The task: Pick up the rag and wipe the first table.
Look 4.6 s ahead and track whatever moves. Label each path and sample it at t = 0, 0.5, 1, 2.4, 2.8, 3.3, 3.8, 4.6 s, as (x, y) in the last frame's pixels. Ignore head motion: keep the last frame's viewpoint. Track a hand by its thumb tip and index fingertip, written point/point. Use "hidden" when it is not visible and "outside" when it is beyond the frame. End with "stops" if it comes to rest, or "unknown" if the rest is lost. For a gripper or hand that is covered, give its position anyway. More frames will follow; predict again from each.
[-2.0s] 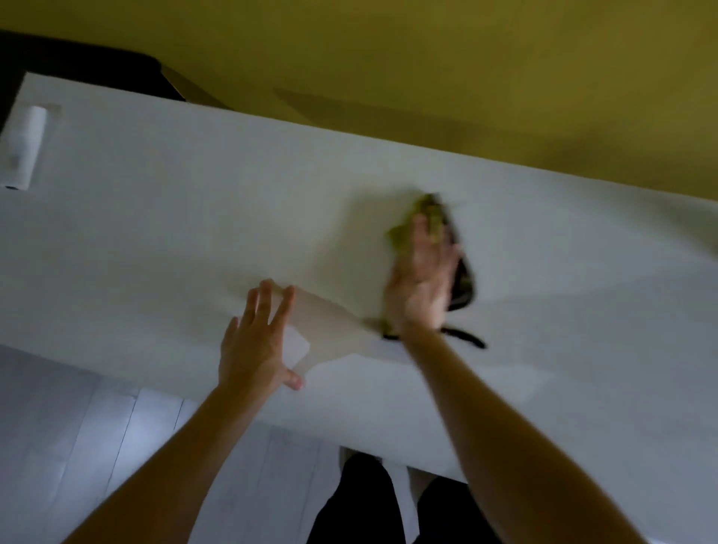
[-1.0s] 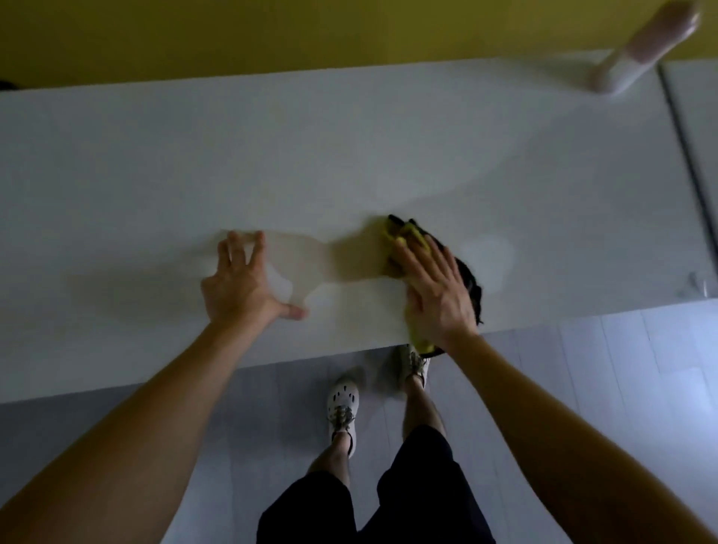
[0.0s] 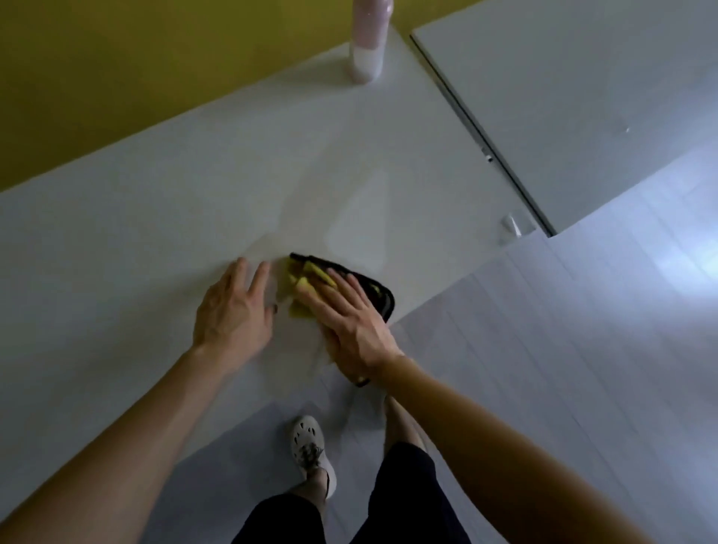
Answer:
yellow-green rag with black trim: (342, 303) (431, 239) (460, 214) (417, 167) (406, 173) (366, 160) (356, 110) (304, 109)
pink and white bottle: (369, 34) (369, 34) (369, 34) (369, 34) (329, 29) (238, 82) (234, 94) (206, 100)
left hand: (274, 313)/(262, 265) (364, 307)/(320, 211) (362, 303)/(321, 206) (381, 76)/(325, 38) (355, 43)/(314, 37) (273, 90)/(226, 87) (265, 100)/(217, 90) (247, 112)/(154, 78)
right hand: (320, 314)/(307, 278) (414, 257)/(413, 211) (439, 226)/(450, 183) (389, 178)/(383, 134) (379, 190)/(357, 159) (352, 177)/(317, 160) (342, 120)/(307, 99) (278, 119)/(252, 91)

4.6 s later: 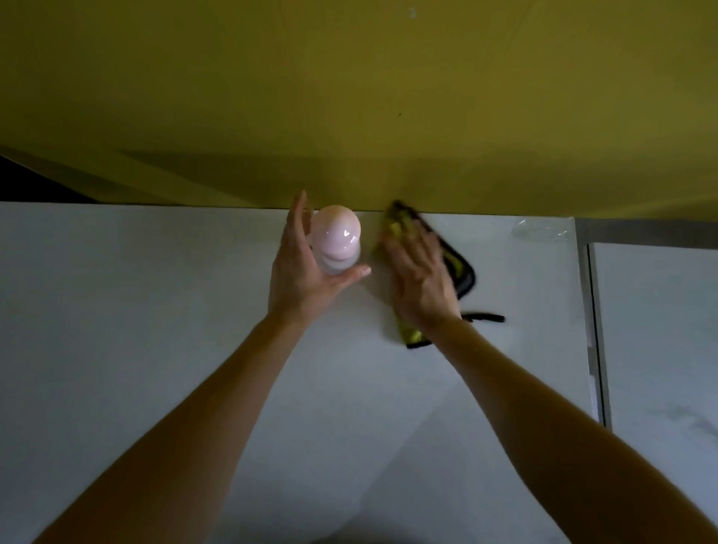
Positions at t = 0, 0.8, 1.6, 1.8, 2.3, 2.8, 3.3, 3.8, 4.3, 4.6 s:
yellow-green rag with black trim: (426, 273) (528, 265) (434, 262) (438, 292) (506, 324) (564, 278) (565, 308) (570, 403) (571, 401) (571, 428)
pink and white bottle: (335, 238) (338, 238) (257, 260) (266, 262) (356, 269) (435, 278) (474, 265) (493, 268) stops
left hand: (366, 266)/(302, 198) (351, 250)/(342, 209) (277, 272)/(253, 231) (287, 276)/(261, 233) (371, 281)/(359, 236) (447, 290)/(442, 249) (485, 278)/(480, 234) (519, 281)/(478, 198) (473, 439)/(432, 345) (476, 449)/(434, 352)
right hand: (397, 266)/(388, 229) (504, 258)/(536, 206) (420, 263)/(408, 214) (415, 292)/(424, 247) (480, 321)/(494, 273) (546, 268)/(552, 224) (546, 301)/(551, 259) (548, 399)/(549, 362) (548, 397)/(554, 360) (547, 420)/(554, 382)

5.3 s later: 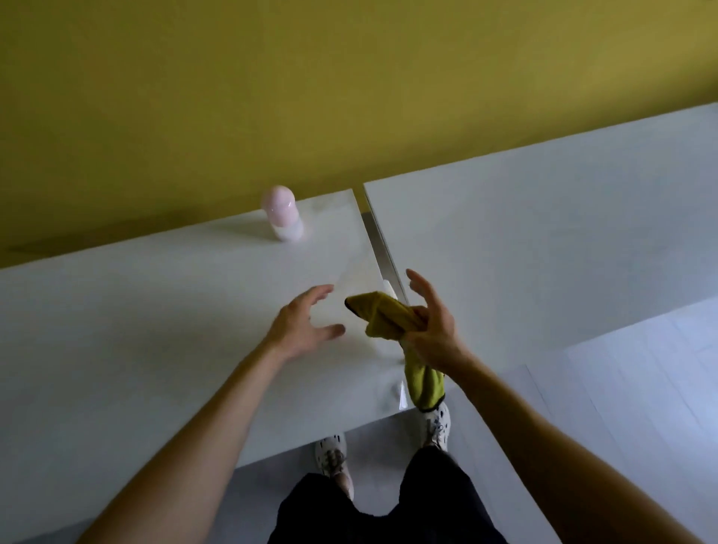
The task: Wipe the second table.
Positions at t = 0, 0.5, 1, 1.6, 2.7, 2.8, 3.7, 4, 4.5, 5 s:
yellow-green rag with black trim: (404, 337) (514, 276) (533, 253) (522, 286) (461, 316) (485, 307) (482, 315) (545, 306) (519, 322) (465, 345)
left hand: (345, 328)/(332, 286) (499, 258)/(503, 250) (472, 195)/(457, 196) (508, 271)/(517, 245) (421, 362)/(371, 284) (422, 363)/(371, 284) (420, 368)/(376, 283) (444, 357)/(418, 277) (448, 362)/(432, 281) (431, 310)/(431, 268)
right hand: (407, 337)/(405, 274) (533, 283)/(518, 249) (596, 260)/(618, 270) (560, 260)/(541, 226) (435, 332)/(446, 287) (461, 319)/(468, 277) (451, 321)/(467, 291) (519, 313)/(529, 282) (498, 333)/(499, 300) (435, 360)/(444, 326)

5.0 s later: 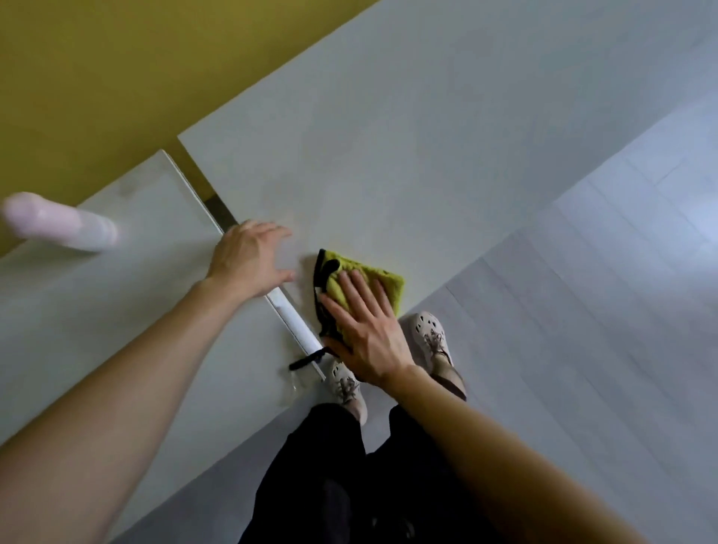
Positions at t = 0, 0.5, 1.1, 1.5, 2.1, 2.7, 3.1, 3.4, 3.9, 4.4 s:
yellow-green rag with black trim: (355, 301) (329, 311) (327, 277) (348, 191) (321, 163) (317, 208) (259, 174) (209, 141) (204, 139) (211, 155)
left hand: (302, 275)/(290, 221) (295, 276)/(270, 204) (292, 275)/(269, 202) (297, 278)/(269, 203) (296, 284)/(249, 197) (294, 292)/(227, 216) (287, 279)/(211, 277) (284, 275)/(207, 272) stops
right hand: (322, 332)/(324, 287) (299, 336)/(301, 296) (304, 300)/(296, 261) (319, 210)/(322, 172) (304, 196)/(286, 164) (335, 243)/(291, 228) (254, 208)/(225, 183) (199, 166)/(174, 145) (186, 164)/(170, 141) (196, 179)/(180, 158)

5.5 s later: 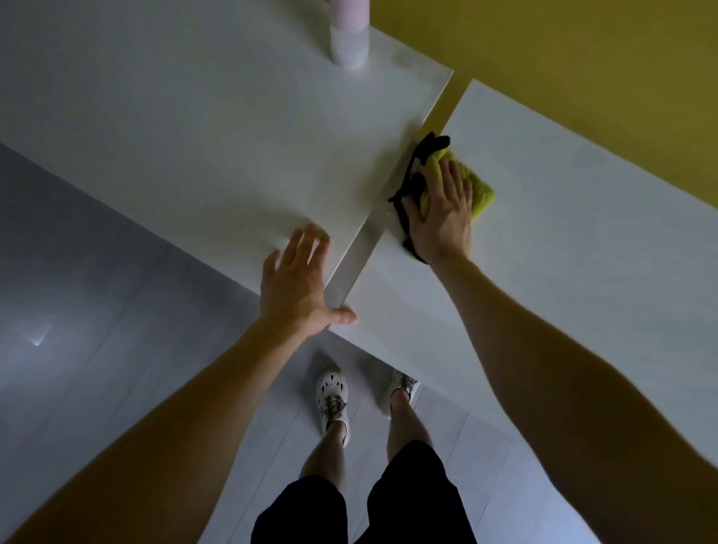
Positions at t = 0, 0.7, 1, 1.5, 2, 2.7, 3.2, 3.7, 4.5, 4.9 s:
yellow-green rag with black trim: (441, 194) (434, 216) (505, 168) (678, 230) (572, 171) (599, 194) (578, 216) (608, 221) (626, 222) (671, 259)
left hand: (363, 317)/(325, 226) (393, 248)/(362, 180) (447, 220)/(430, 129) (489, 236)/(516, 139) (486, 237)/(512, 143) (486, 235)/(517, 141) (488, 237)/(514, 143) stops
right hand: (407, 195)/(426, 168) (401, 227)/(411, 192) (472, 169)/(490, 139) (639, 227)/(661, 210) (544, 160)/(575, 130) (590, 195)/(616, 167) (562, 251)/(564, 197) (575, 213)/(605, 187) (600, 209)/(628, 195) (668, 238)/(707, 222)

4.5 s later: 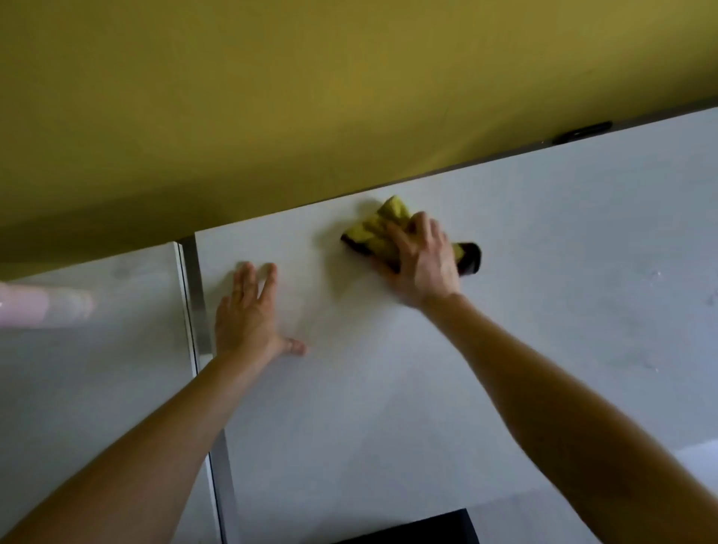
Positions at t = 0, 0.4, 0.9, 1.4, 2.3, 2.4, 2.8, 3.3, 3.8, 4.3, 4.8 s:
yellow-green rag with black trim: (406, 241) (465, 234) (474, 271) (473, 329) (471, 439) (485, 431) (567, 367) (619, 363) (559, 433) (527, 447) (566, 420)
left hand: (314, 347)/(268, 255) (314, 350)/(269, 259) (352, 416)/(325, 303) (351, 418)/(323, 302) (443, 476)/(385, 365) (445, 480)/(384, 364) (444, 485)/(383, 365) (442, 486)/(384, 364) (441, 486)/(384, 363) (442, 463)/(459, 384) (507, 404)/(520, 300)
right hand: (377, 250)/(390, 216) (447, 222)/(463, 186) (456, 264)/(472, 226) (468, 329)/(461, 286) (445, 459)/(425, 415) (473, 444)/(444, 407) (533, 364)/(535, 320) (601, 354)/(605, 313) (551, 441)/(537, 395) (512, 441)/(490, 407) (537, 421)/(518, 391)

